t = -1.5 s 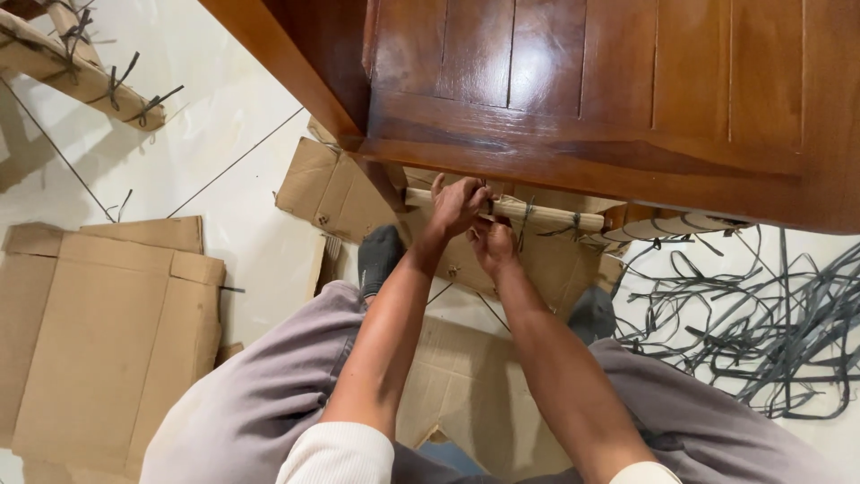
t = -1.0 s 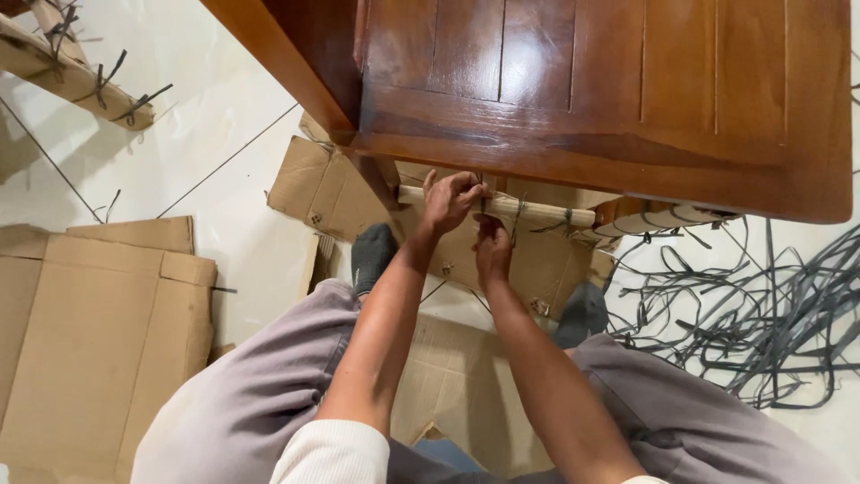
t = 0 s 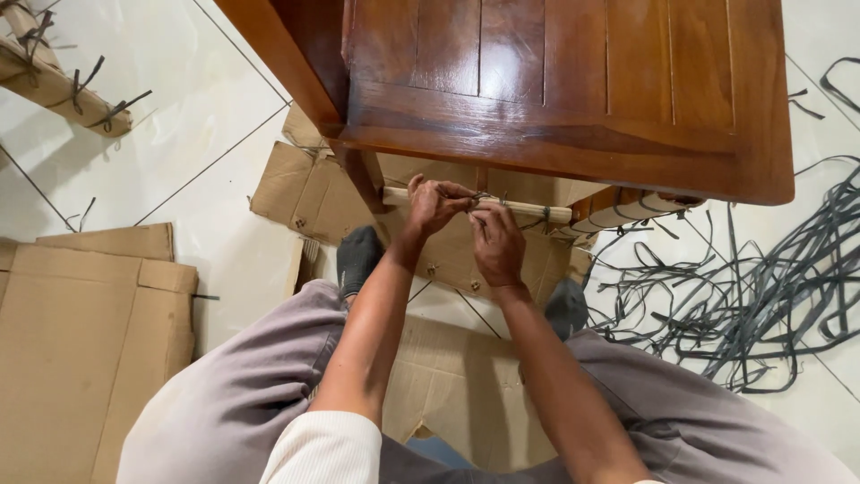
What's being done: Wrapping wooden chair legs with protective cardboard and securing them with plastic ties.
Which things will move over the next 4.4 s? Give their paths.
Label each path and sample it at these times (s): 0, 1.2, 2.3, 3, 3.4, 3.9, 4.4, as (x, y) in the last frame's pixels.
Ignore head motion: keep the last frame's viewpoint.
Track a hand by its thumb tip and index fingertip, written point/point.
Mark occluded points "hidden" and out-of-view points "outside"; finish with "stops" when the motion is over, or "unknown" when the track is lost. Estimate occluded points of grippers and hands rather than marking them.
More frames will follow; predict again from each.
right hand: (471, 217)/(475, 214) (480, 197)/(491, 199) (475, 205)/(469, 207) (483, 201)/(482, 202) (483, 199)/(481, 201) (482, 204)/(477, 202) (477, 209)/(475, 209)

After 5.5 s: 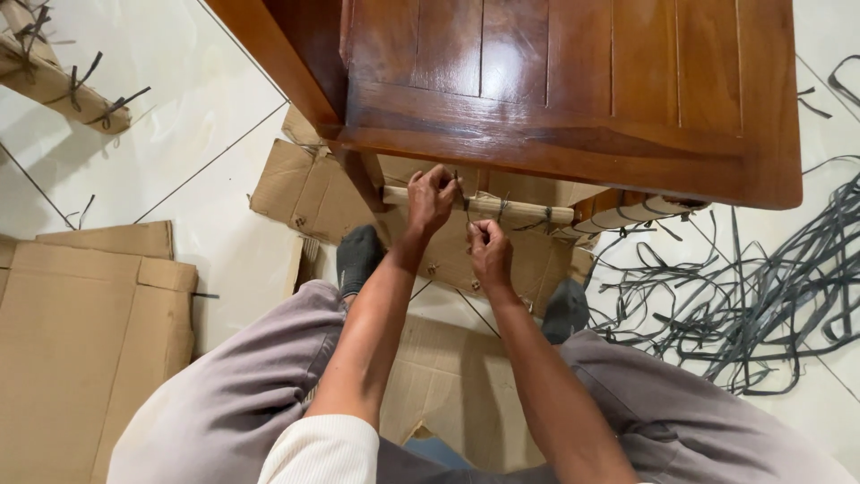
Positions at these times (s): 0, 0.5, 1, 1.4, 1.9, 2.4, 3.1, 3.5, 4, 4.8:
left hand: (460, 177)/(450, 185) (467, 188)/(456, 194) (467, 189)/(465, 190) (463, 203)/(466, 194) (465, 200)/(464, 196) (464, 200)/(464, 197) (465, 199)/(464, 195) (464, 196)/(465, 192) (462, 198)/(462, 194) (463, 201)/(461, 201)
right hand: (470, 224)/(470, 229) (484, 207)/(484, 204) (470, 202)/(472, 198) (473, 200)/(476, 199) (475, 197)/(483, 197) (473, 198)/(477, 196) (472, 200)/(475, 198) stops

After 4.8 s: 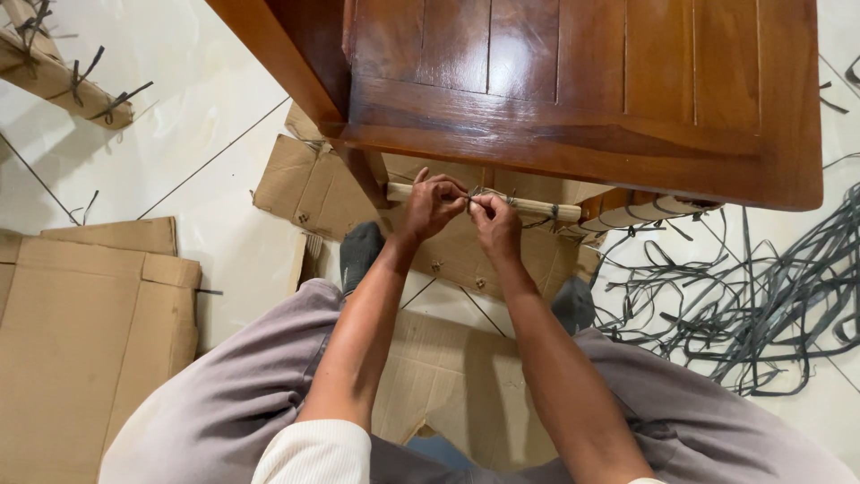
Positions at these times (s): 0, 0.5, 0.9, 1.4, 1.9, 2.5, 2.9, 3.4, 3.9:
left hand: (465, 201)/(463, 200) (465, 200)/(462, 197) (465, 198)/(463, 197) (464, 197)/(466, 194) (455, 188)/(462, 181) (469, 251)/(461, 219) (477, 290)/(477, 279) (483, 307)/(485, 291) (484, 312)/(487, 297)
right hand: (472, 203)/(472, 201) (476, 209)/(478, 209) (478, 218)/(480, 220) (476, 230)/(475, 231) (468, 269)/(471, 270) (477, 304)/(476, 304) (479, 302)/(479, 303) (497, 301)/(502, 300) (584, 298)/(592, 292)

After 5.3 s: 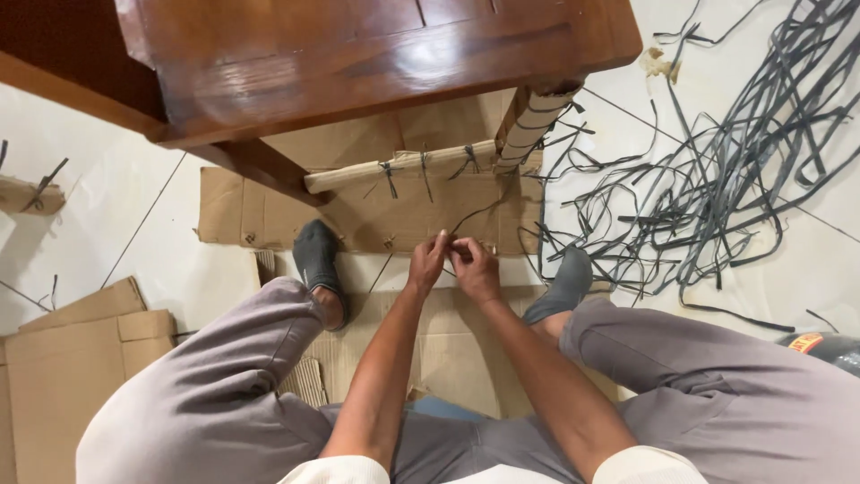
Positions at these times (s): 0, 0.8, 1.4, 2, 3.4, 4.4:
black plastic tie: (468, 218) (433, 231) (400, 219) (372, 180) (332, 153) (333, 153)
left hand: (443, 233)/(453, 238) (433, 255)/(435, 262) (351, 175)/(347, 156) (349, 151)/(342, 154) (331, 158)/(328, 161) (335, 158)/(331, 159)
right hand: (451, 250)/(456, 246) (434, 211)/(427, 215) (398, 205)/(394, 210) (377, 179)/(371, 176) (347, 152)/(357, 160) (347, 144)/(344, 142)

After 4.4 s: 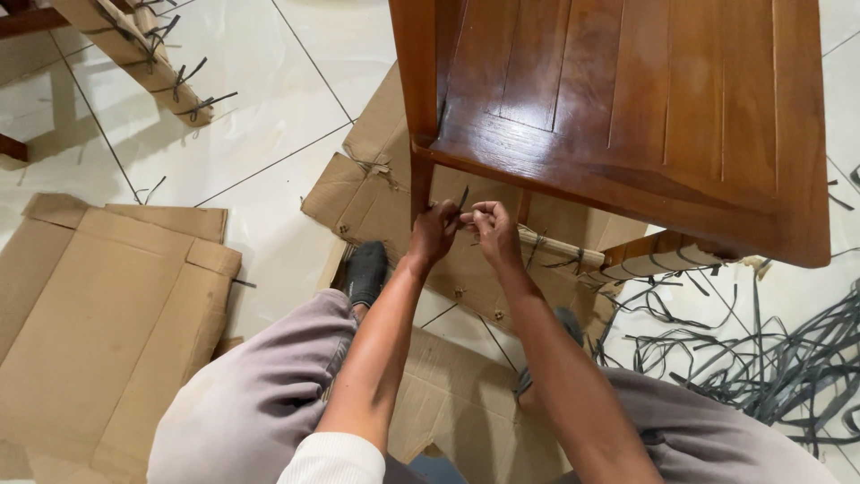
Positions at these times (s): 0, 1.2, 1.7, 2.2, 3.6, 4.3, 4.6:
left hand: (459, 217)/(455, 216) (464, 217)/(459, 213) (467, 212)/(466, 212) (470, 209)/(463, 209) (470, 205)/(465, 206) stops
right hand: (477, 211)/(474, 208) (481, 180)/(475, 180) (486, 183)/(484, 183) (473, 240)/(476, 231) (460, 245)/(462, 243) (456, 244)/(456, 247) (459, 239)/(462, 229)

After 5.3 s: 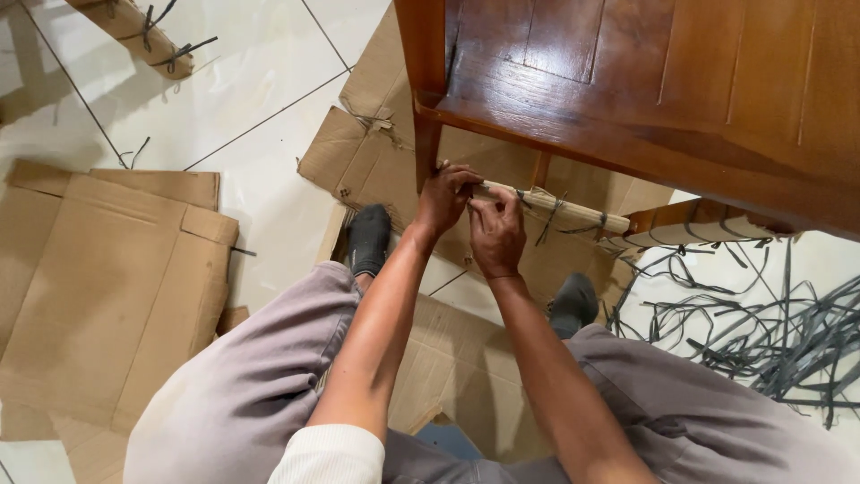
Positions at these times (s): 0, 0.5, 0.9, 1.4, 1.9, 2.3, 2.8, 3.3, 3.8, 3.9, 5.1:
left hand: (471, 186)/(478, 179) (470, 187)/(476, 180) (474, 186)/(478, 182) (474, 184)/(477, 181) (464, 169)/(471, 164) (479, 179)/(476, 172) (474, 172)/(473, 169) (471, 166)/(466, 165) (468, 166)/(464, 167) (470, 169)/(465, 169) (468, 180)/(475, 171)
right hand: (473, 206)/(475, 202) (474, 202)/(477, 195) (482, 191)/(486, 190) (483, 190)/(485, 189) (483, 189)/(477, 193) (486, 185)/(483, 184) (480, 187)/(478, 187) (473, 206)/(473, 207) (469, 212)/(466, 214) (471, 211)/(467, 209) (479, 184)/(481, 183)

